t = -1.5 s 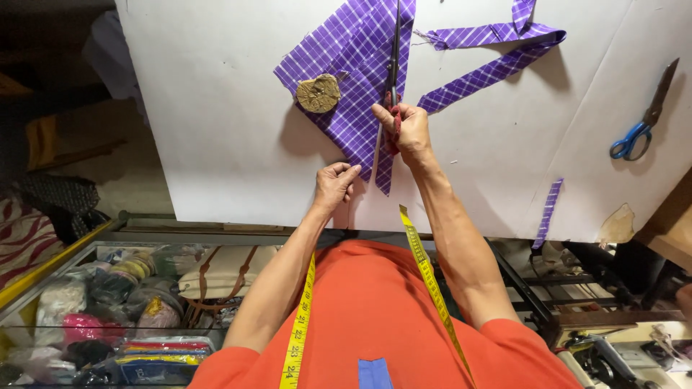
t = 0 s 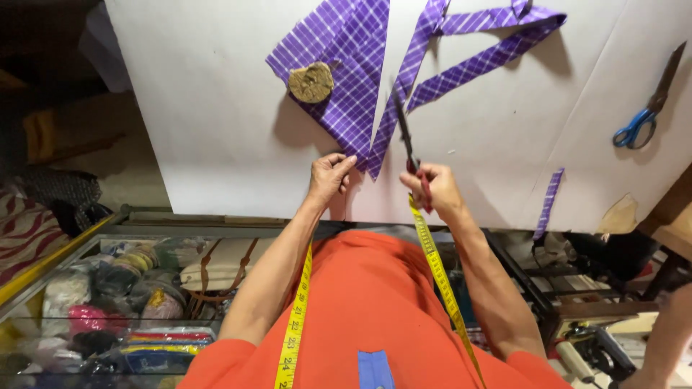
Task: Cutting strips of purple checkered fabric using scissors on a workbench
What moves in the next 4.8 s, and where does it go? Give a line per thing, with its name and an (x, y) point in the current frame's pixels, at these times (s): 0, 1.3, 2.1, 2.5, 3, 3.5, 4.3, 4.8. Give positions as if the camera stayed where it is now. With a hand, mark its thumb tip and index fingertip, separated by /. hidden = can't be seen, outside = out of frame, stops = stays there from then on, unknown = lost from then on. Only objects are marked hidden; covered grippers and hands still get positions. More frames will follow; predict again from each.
red-handled scissors: (411, 155) (350, 209) (354, 201) (352, 203) (353, 198) (352, 191) (354, 171) (354, 160)
right hand: (397, 177)/(411, 186) (333, 234)/(344, 243) (335, 219)/(345, 229) (334, 218)/(345, 229) (335, 214)/(347, 224) (334, 208)/(347, 220) (331, 190)/(344, 205) (334, 180)/(345, 195)

